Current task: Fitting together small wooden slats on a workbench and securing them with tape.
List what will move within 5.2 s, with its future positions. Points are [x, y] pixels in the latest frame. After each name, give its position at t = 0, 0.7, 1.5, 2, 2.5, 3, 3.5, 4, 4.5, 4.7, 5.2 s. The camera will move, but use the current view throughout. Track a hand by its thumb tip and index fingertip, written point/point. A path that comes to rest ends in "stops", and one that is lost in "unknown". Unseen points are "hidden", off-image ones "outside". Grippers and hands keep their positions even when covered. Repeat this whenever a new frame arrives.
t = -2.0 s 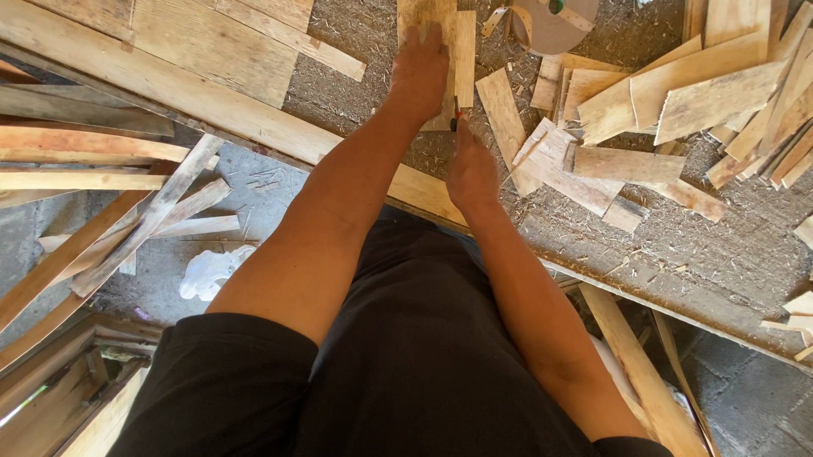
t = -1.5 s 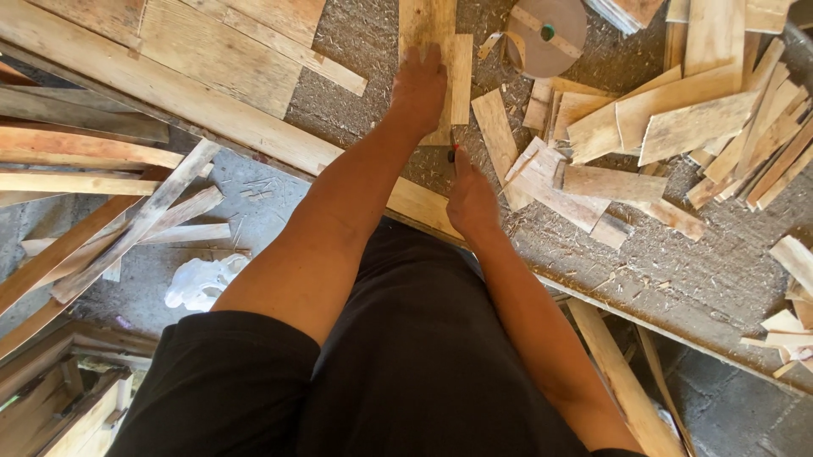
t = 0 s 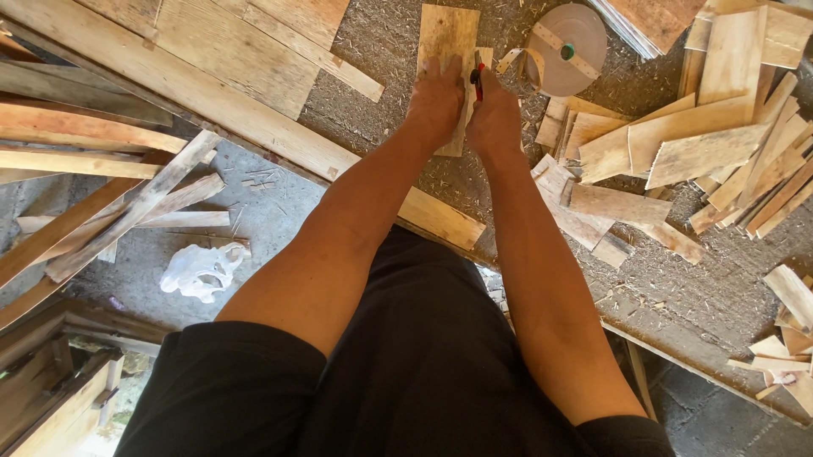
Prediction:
red utility knife: [478, 79] [468, 131] [462, 156] [470, 145] [475, 63] [473, 70] [471, 80] [465, 112] [464, 152] [464, 163] [486, 90]
left hand: [432, 118]/[447, 81] [437, 114]/[449, 84] [426, 116]/[442, 86] [442, 102]/[442, 88] [429, 115]/[440, 93] [425, 107]/[440, 86] [427, 109]/[439, 89] [432, 109]/[442, 90] [437, 115]/[448, 82] stops
right hand: [482, 104]/[483, 73] [469, 156]/[472, 132] [465, 183]/[467, 154] [470, 161]/[470, 141] [477, 90]/[480, 51] [475, 91]/[473, 66] [477, 105]/[477, 72] [471, 136]/[472, 103] [466, 178]/[469, 147] [468, 190]/[470, 158] [488, 108]/[493, 72]

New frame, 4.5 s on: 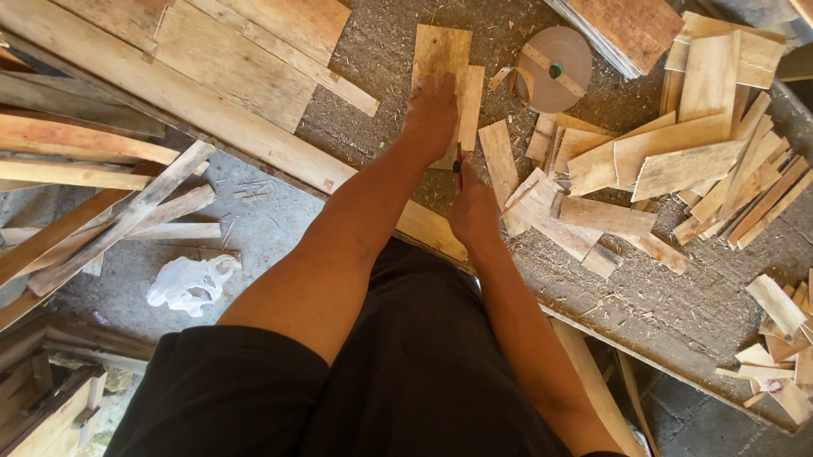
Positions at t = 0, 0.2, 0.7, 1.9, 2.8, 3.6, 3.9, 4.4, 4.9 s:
red utility knife: [459, 166] [459, 177] [480, 108] [473, 114] [466, 191] [470, 94] [469, 103] [467, 118] [461, 175]
right hand: [461, 191]/[464, 162] [463, 203]/[465, 172] [481, 125]/[486, 91] [476, 137]/[478, 108] [472, 213]/[469, 185] [470, 117]/[475, 82] [476, 121]/[473, 94] [470, 143]/[474, 109] [465, 197]/[465, 168]

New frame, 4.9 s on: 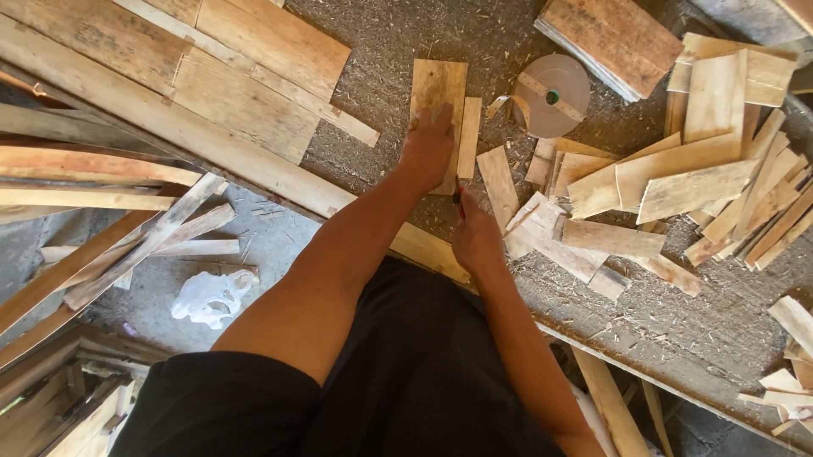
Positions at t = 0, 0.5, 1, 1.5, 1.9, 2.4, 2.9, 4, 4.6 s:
red utility knife: [459, 198] [475, 125] [468, 140] [470, 220] [503, 203] [500, 222] stops
wide tan wooden slat with dark specks: [436, 122] [437, 128] [439, 128] [445, 131] [453, 137] [452, 142] [452, 143] [534, 174] [520, 199]
short pale wood piece: hidden hidden hidden hidden hidden hidden hidden [461, 146] [442, 140]
left hand: [430, 167]/[442, 126] [430, 171]/[445, 131] [431, 170]/[449, 131] [443, 167]/[459, 133] [450, 188]/[460, 140] [437, 186]/[421, 152] [429, 177]/[422, 157] [447, 172]/[417, 132] [413, 149]/[409, 147]
right hand: [464, 218]/[464, 190] [476, 146]/[482, 112] [471, 170]/[474, 132] [478, 246]/[483, 228] [507, 226]/[514, 222] [459, 212]/[476, 198] [433, 217]/[474, 185] [524, 242]/[540, 228] [527, 255]/[533, 239]

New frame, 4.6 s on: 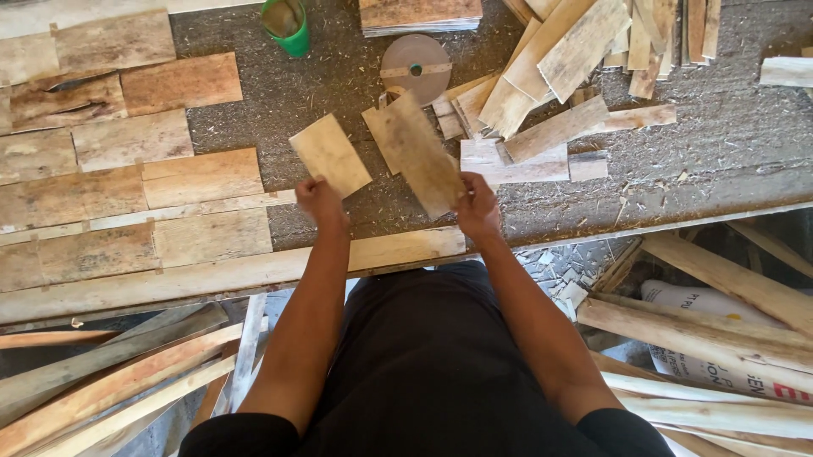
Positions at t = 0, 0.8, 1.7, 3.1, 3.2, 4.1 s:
wide tan wooden slat with dark specks: [420, 155] [392, 162] [391, 169] [481, 144] stops
narrow pale wood strip: [380, 137] [380, 137] [380, 137] [375, 137] [373, 137] [569, 150]
short pale wood piece: [329, 156] [581, 131] [706, 138] stops
left hand: [321, 178]/[318, 179] [386, 171]/[371, 165] [388, 166]/[340, 130] [388, 148]/[358, 132] [382, 144]/[362, 139] [430, 184]/[417, 174]
right hand: [463, 193]/[458, 177] [568, 164]/[564, 168] [640, 168]/[666, 166] [502, 189]/[508, 177] [502, 189]/[510, 177] [545, 179]/[543, 172]

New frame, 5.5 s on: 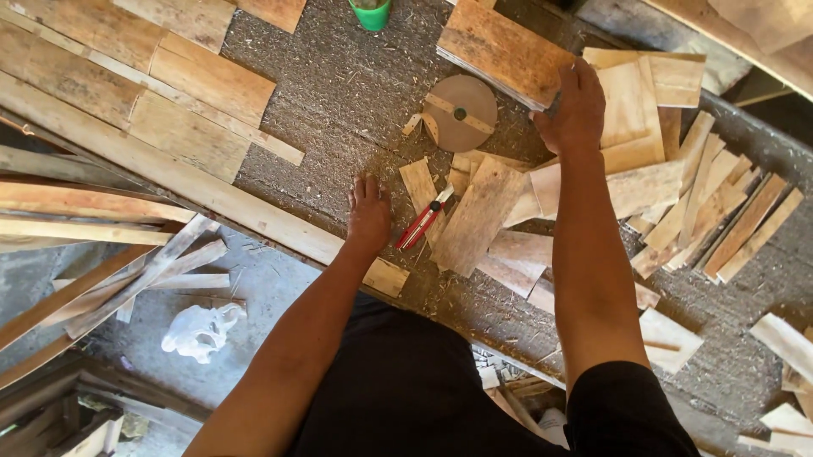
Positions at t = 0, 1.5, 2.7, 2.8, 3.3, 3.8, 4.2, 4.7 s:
wide orange-brown wooden slat: [508, 53] [496, 37] [409, 161] [412, 165] [401, 119] outside outside outside
green plastic cup with sponge: [370, 11] [370, 11] outside outside [362, 94] [386, 163] stops
left hand: [389, 220]/[381, 187] [388, 218]/[386, 201] [379, 28]/outside [378, 28]/outside [358, 111]/[341, 68] [367, 177]/[358, 130] [294, 84]/[294, 58] [265, 11]/outside
right hand: [537, 114]/[565, 66] [516, 113]/[567, 47] [388, 230]/[433, 220] [388, 233]/[435, 223] [386, 199]/[441, 187] [365, 86]/[394, 20] [352, 53]/outside [340, 22]/outside

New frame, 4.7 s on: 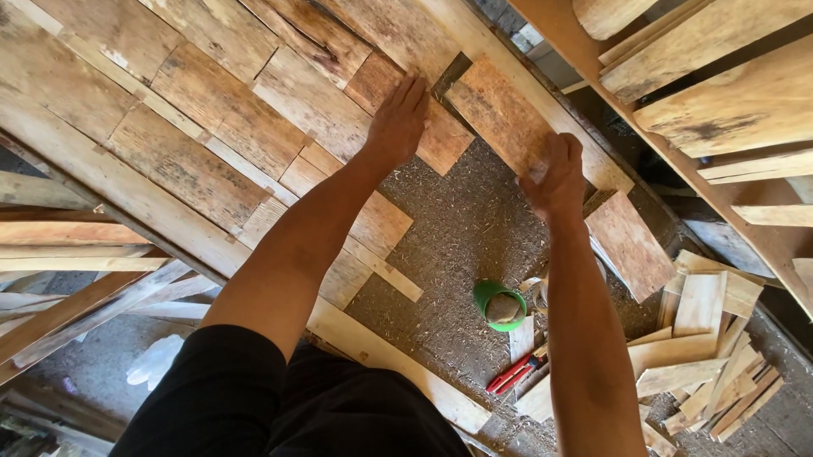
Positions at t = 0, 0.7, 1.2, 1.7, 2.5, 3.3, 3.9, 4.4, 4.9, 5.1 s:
wide orange-brown wooden slat: [503, 117] [488, 101] [487, 99] [487, 100] [487, 99] [486, 98] [487, 100] [488, 96] stops
left hand: [430, 121]/[425, 84] [426, 117]/[430, 86] [425, 115]/[432, 85] [421, 113]/[434, 83] [421, 116]/[434, 83] [448, 95]/[445, 76] [466, 96]/[469, 38] [470, 88]/[471, 41] [439, 68]/[448, 43] [425, 78]/[435, 52]
right hand: [518, 182]/[551, 136] [512, 164]/[530, 114] [512, 161]/[529, 113] [512, 162]/[525, 115] [514, 159]/[525, 114] [507, 153]/[515, 114] [502, 162]/[527, 111] stops

